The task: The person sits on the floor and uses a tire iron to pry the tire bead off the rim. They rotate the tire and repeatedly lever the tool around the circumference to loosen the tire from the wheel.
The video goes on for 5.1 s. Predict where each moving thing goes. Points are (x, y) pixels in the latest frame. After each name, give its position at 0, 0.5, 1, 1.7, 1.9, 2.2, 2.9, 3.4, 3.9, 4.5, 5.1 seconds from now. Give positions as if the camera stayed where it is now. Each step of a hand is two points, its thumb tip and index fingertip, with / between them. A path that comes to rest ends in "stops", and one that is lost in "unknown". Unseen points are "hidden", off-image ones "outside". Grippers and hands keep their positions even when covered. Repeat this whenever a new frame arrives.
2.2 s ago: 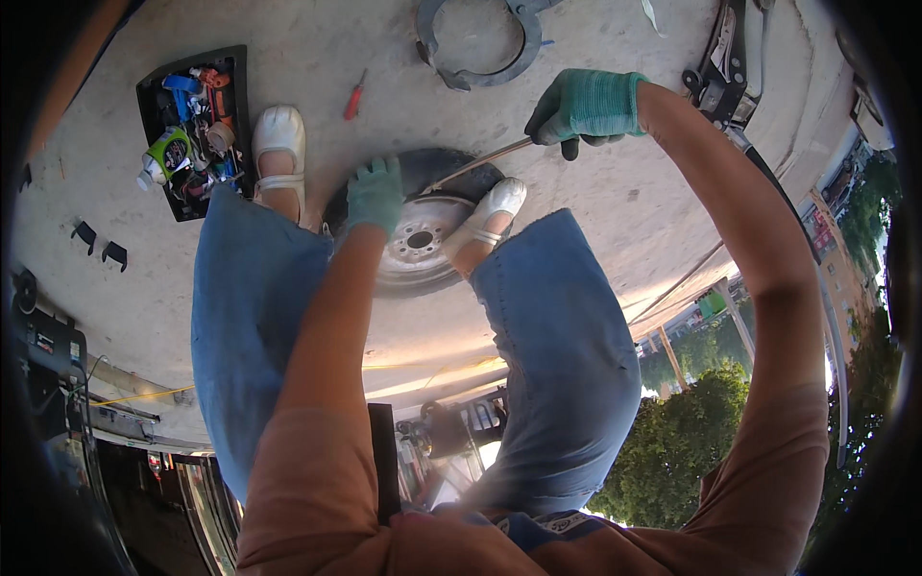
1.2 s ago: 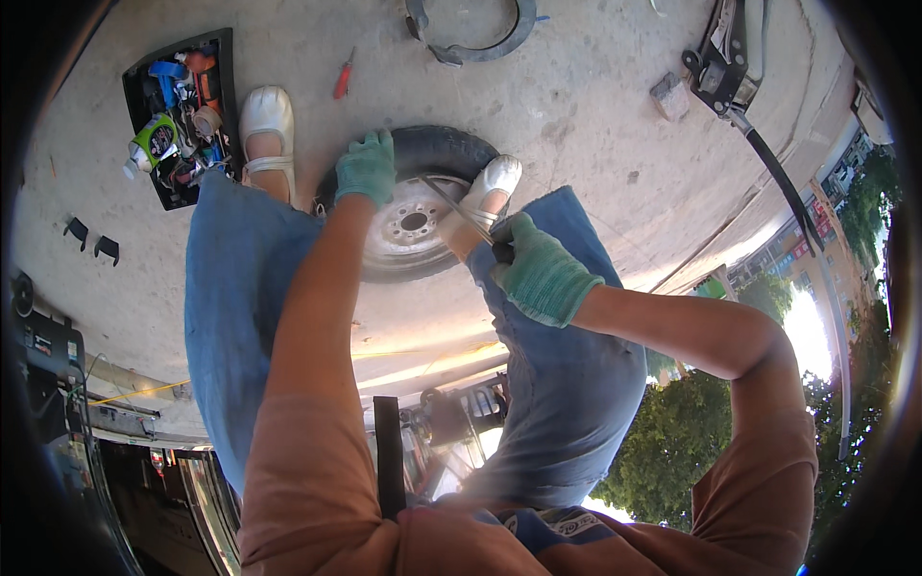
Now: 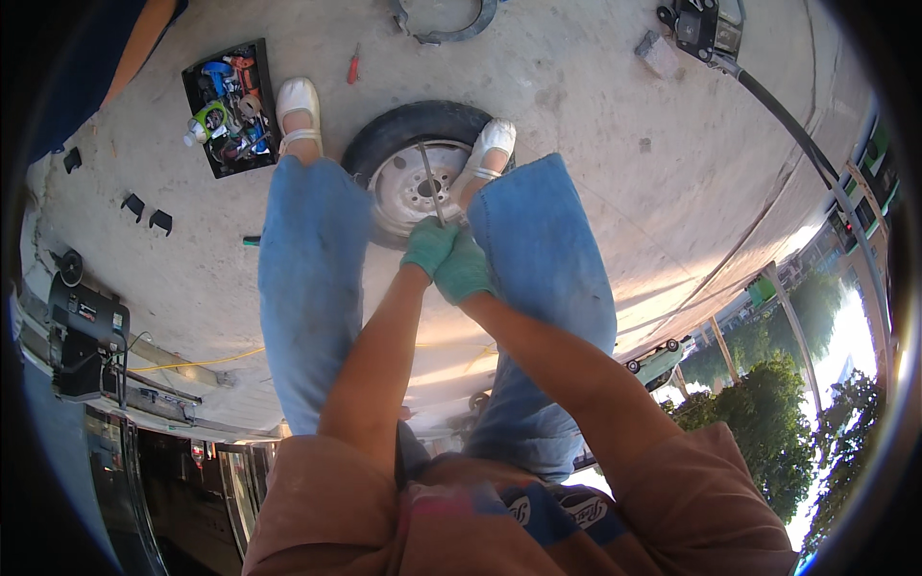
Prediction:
metal tire iron with black handle: (434, 193) (445, 152) (463, 166) (443, 183) (440, 187) (433, 189) (510, 133) (464, 119) (502, 126) (402, 169) (417, 176)
left hand: (454, 223)/(441, 225) (476, 159)/(486, 163) (501, 175)/(505, 186) (462, 201)/(468, 205) (457, 212)/(461, 215) (448, 216)/(452, 221) (479, 230)/(487, 232) (505, 237)/(508, 243) (510, 246)/(511, 248) (474, 257)/(479, 263) (480, 291)/(492, 290)
right hand: (431, 247)/(444, 240) (464, 196)/(469, 203) (500, 210)/(502, 206) (456, 235)/(462, 232) (445, 238)/(455, 237) (431, 238)/(440, 236) (567, 146)/(565, 144) (495, 128)/(497, 134) (568, 126)/(561, 119) (377, 222)/(382, 221) (404, 222)/(410, 218)

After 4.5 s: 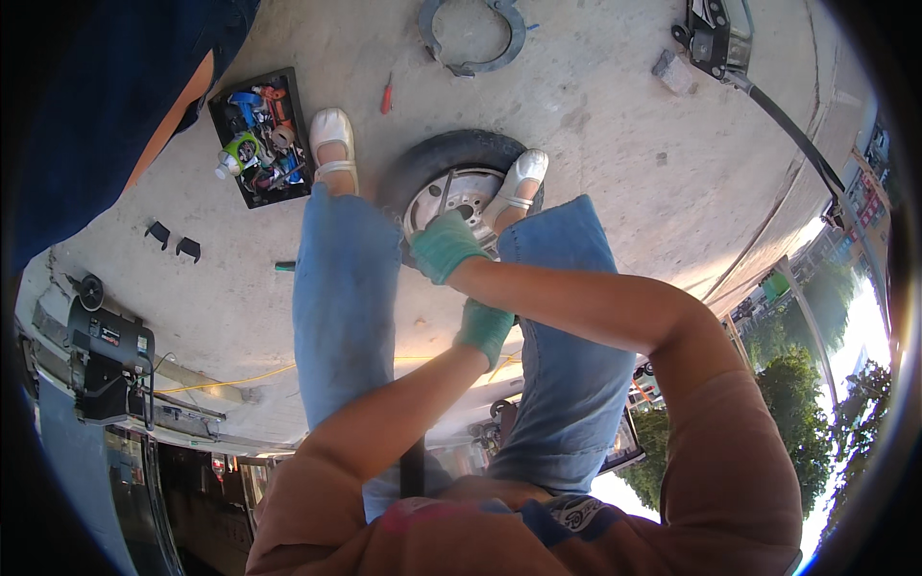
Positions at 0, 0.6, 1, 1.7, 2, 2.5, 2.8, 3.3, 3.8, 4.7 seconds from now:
metal tire iron with black handle: (444, 200) (461, 209) (482, 192) (481, 215) (487, 197) (481, 208) (487, 190) (535, 162) (536, 152) (518, 169)
left hand: (516, 285)/(519, 289) (520, 315)/(530, 313) (460, 219)/(492, 223) (501, 242)/(507, 245) (501, 212)/(513, 208) (493, 228)/(505, 226) (496, 202)/(512, 199) (565, 242)/(573, 244) (566, 259)/(577, 268) (564, 265)/(574, 271)
right hand: (421, 253)/(426, 251) (450, 254)/(455, 249) (479, 219)/(479, 228) (488, 259)/(499, 258) (499, 241)/(504, 237) (492, 244)/(496, 240) (502, 234)/(505, 228) (588, 177)/(590, 172) (591, 146)/(588, 146) (571, 189)/(571, 186)

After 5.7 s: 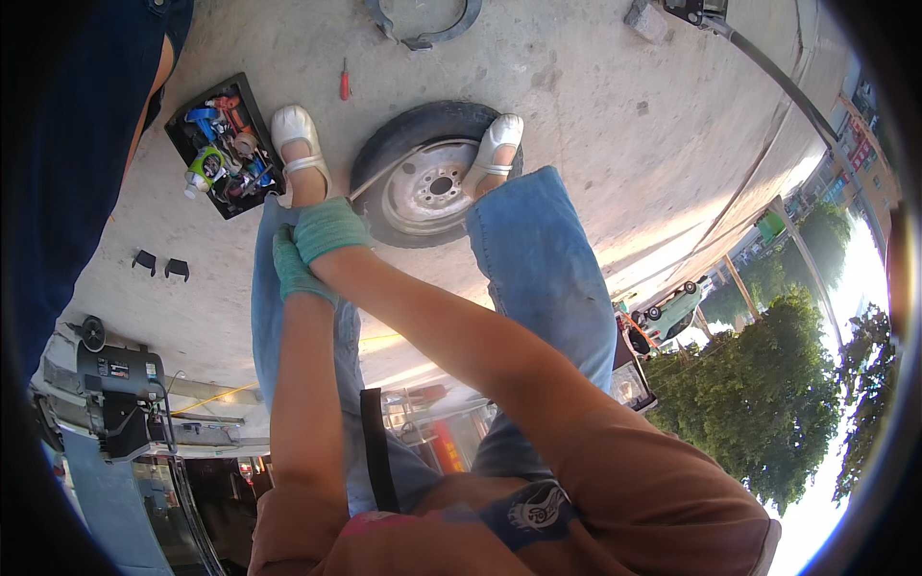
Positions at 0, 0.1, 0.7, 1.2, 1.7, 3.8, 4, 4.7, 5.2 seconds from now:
metal tire iron with black handle: (372, 181) (374, 183) (438, 196) (445, 181) (434, 158) (449, 178) (484, 145) (444, 170) (439, 102)
left hand: (290, 221)/(310, 208) (292, 221)/(314, 208) (454, 212)/(463, 221) (461, 192)/(474, 195) (448, 249)/(465, 248) (430, 239)/(438, 236) (442, 242)/(450, 241) (435, 237)/(444, 235) (427, 233)/(439, 232)
right hand: (304, 221)/(316, 225) (309, 223)/(318, 227) (443, 267)/(439, 258) (460, 237)/(457, 234) (446, 199)/(441, 186) (461, 205)/(460, 198) (531, 154)/(529, 144) (460, 210)/(457, 199) (443, 67)/(438, 63)

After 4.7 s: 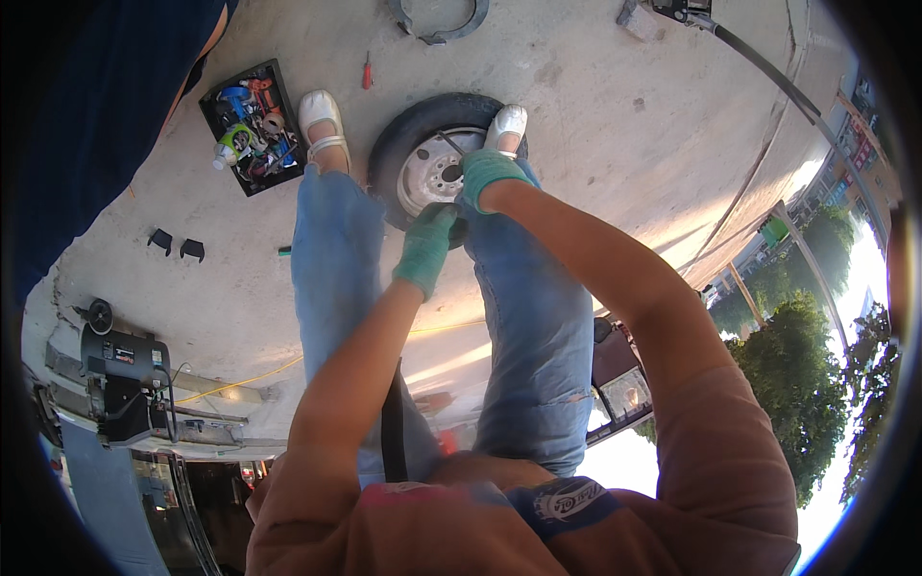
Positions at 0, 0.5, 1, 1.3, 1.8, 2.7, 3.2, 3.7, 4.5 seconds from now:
metal tire iron with black handle: (460, 150) (457, 87) (515, 101) (451, 113) (449, 111) (446, 108) (465, 130) (471, 155) (468, 166)
left hand: (452, 206)/(459, 206) (444, 202)/(455, 203) (459, 194)/(472, 197) (458, 192)/(469, 192) (418, 192)/(420, 187) (458, 181)/(465, 182) (467, 175)/(476, 176) (469, 178)/(480, 177) (455, 193)/(462, 192)
right hand: (474, 186)/(471, 177) (462, 56)/(457, 54) (560, 70)/(558, 80) (442, 89)/(454, 87) (381, 134)/(395, 132) (466, 103)/(475, 97) (487, 150)/(487, 145) (499, 199)/(494, 183) (478, 209)/(478, 190)

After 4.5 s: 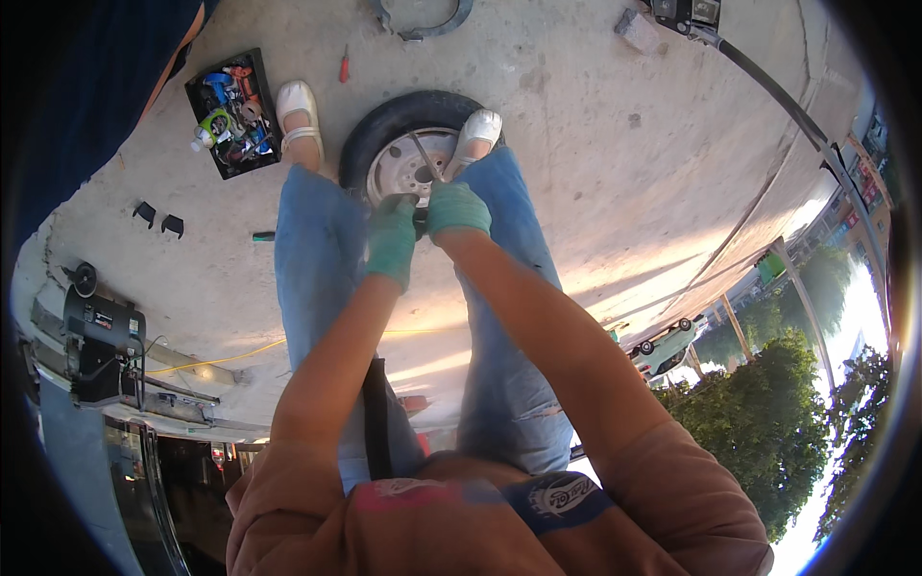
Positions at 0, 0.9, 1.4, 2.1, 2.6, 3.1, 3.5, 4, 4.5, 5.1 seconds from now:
metal tire iron with black handle: (431, 167) (430, 135) (445, 133) (434, 108) (424, 100) (399, 112) (434, 153) (447, 148) (445, 150) (460, 170)
left hand: (409, 193)/(418, 192) (339, 207)/(330, 202) (375, 151)/(344, 137) (388, 148)/(361, 126) (388, 149)/(362, 125) (392, 144)/(370, 117) stops
right hand: (436, 211)/(439, 192) (448, 148)/(448, 137) (480, 141)/(472, 131) (470, 96)/(471, 93) (443, 83)/(442, 80) (421, 106)/(427, 93) (467, 195)/(460, 164) (489, 188)/(492, 175) (493, 196)/(490, 189) (494, 220)/(496, 214)

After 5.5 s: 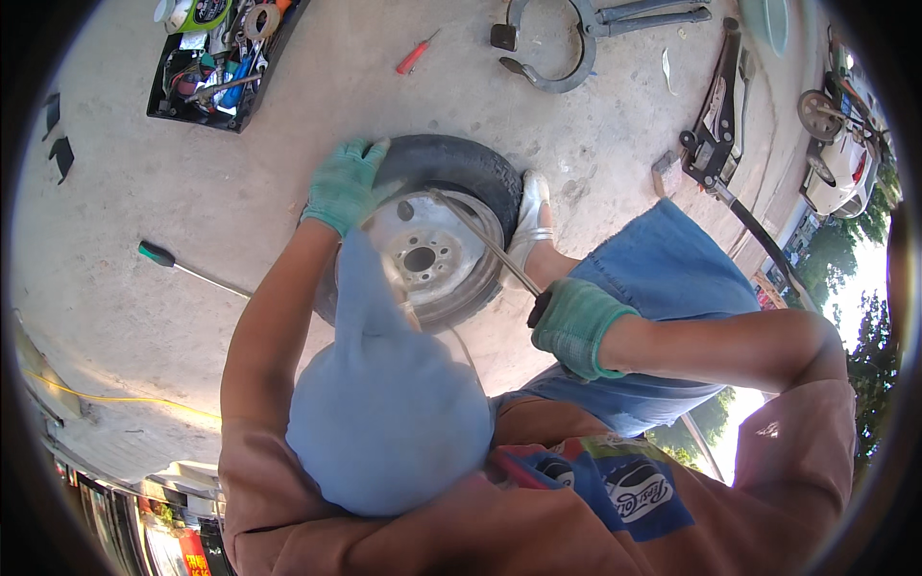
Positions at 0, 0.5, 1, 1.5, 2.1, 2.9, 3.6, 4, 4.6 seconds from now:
metal tire iron with black handle: (504, 259) (461, 252) (445, 277) (437, 279) (423, 274) (419, 275) (393, 281) (372, 276) (424, 264)
left hand: (396, 177)/(380, 136) (497, 269)/(477, 285) (464, 330)/(445, 324) (440, 339)/(428, 334) (424, 322)/(413, 326) (400, 342)/(401, 344) (375, 340)/(365, 345) (341, 319)/(340, 327) (423, 319)/(414, 323)
right hand: (551, 332)/(550, 316) (449, 298)/(439, 302) (464, 306)/(437, 311) (446, 317)/(422, 322) (393, 330)/(383, 343) (390, 349)/(384, 360) (354, 351)/(347, 361) (325, 338)/(321, 348) (385, 299)/(380, 309)

